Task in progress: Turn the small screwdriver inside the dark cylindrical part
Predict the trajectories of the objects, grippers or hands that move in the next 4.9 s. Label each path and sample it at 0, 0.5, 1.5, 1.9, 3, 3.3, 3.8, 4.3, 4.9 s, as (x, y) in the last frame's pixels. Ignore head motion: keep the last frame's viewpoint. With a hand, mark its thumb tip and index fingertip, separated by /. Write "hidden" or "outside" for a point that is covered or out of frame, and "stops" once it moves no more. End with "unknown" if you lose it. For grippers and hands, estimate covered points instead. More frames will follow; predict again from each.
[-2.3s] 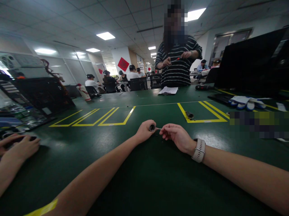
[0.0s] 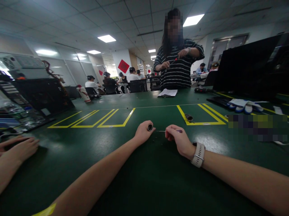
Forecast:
dark cylindrical part: (150, 128) (144, 124) (146, 123) (147, 124) (147, 123) (149, 123) (148, 124) stops
small purple-handled screwdriver: (169, 131) (153, 134) (164, 123) (163, 123) (161, 123) (160, 125) (158, 128) (157, 129) (165, 127)
left hand: (154, 129)/(152, 129) (149, 124)/(147, 125) (152, 124)/(149, 124) (152, 125)/(149, 124) (148, 127)/(150, 119) (149, 126)/(150, 119) (150, 124)/(151, 120) (150, 124)/(152, 121) (148, 125)/(149, 121)
right hand: (165, 129)/(165, 134) (152, 142)/(152, 141) (161, 114)/(164, 123) (158, 117)/(161, 125) (157, 122)/(156, 124) (156, 124)/(154, 126) (154, 129)/(151, 129) (154, 131)/(150, 130) (160, 121)/(162, 128)

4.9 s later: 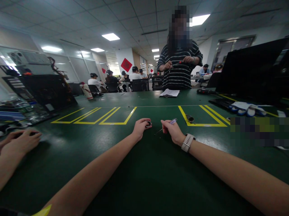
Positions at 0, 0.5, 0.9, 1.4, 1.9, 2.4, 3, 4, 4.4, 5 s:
small purple-handled screwdriver: (166, 127) (164, 128) (165, 126) (160, 127) (159, 128) (159, 129) (170, 127) (168, 127) (164, 126) (164, 126)
right hand: (161, 120)/(163, 127) (157, 125)/(160, 132) (159, 123)/(160, 131) (155, 127)/(153, 129) (154, 130)/(151, 129) (154, 130)/(151, 129) (163, 120)/(168, 128) (161, 121)/(162, 129) (158, 125)/(155, 126) (159, 124)/(157, 128)

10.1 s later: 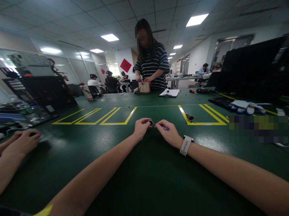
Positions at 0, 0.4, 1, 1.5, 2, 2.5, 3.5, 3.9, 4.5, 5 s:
dark cylindrical part: (150, 124) (149, 123) (150, 125) (152, 127) (152, 127) (154, 129) (154, 129) (154, 129) (154, 130) (152, 132)
small purple-handled screwdriver: (161, 126) (165, 124) (166, 124) (164, 127) (166, 125) (165, 128) (167, 125) (167, 126) (167, 125) (166, 127)
left hand: (151, 122)/(152, 120) (151, 127)/(151, 118) (155, 128)/(153, 126) (154, 128)/(153, 129) (157, 130)/(155, 130) (155, 129)/(155, 131) (157, 130)/(155, 130) (157, 131)/(156, 131) (157, 131)/(157, 132) (155, 133)/(154, 134)
right hand: (157, 125)/(156, 127) (162, 121)/(161, 124) (163, 120)/(162, 124) (159, 126)/(159, 130) (164, 122)/(162, 126) (161, 126)/(161, 131) (165, 122)/(164, 126) (164, 122)/(164, 126) (162, 122)/(163, 126) (158, 126)/(158, 130)

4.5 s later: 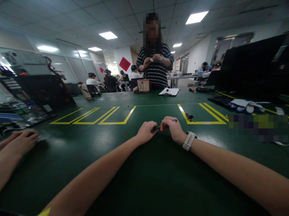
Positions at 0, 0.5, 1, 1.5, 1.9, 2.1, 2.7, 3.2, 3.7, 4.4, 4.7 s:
dark cylindrical part: (154, 129) (151, 132) (152, 136) (151, 135) (153, 136) (153, 137) (154, 137) (154, 138) (154, 137) (149, 131) (150, 133)
small purple-handled screwdriver: (167, 124) (166, 127) (167, 133) (167, 133) (167, 132) (168, 131) (168, 131) (168, 131) (170, 132) (165, 134) (162, 140)
left hand: (157, 131)/(156, 131) (155, 133)/(153, 134) (154, 137)/(154, 138) (156, 137)/(153, 137) (159, 139)/(159, 138) (159, 139)/(159, 140) (158, 139)/(160, 141) (159, 141)/(158, 138) (159, 141)/(157, 137) (153, 134)/(151, 132) (153, 135)/(152, 134)
right hand: (162, 121)/(162, 125) (158, 126)/(158, 130) (160, 132)/(160, 135) (160, 132)/(160, 134) (159, 131)/(160, 134) (159, 131)/(160, 134) (159, 130)/(160, 133) (162, 127)/(164, 132) (163, 126)/(166, 133) (161, 132)/(155, 133) (157, 139)/(151, 140)

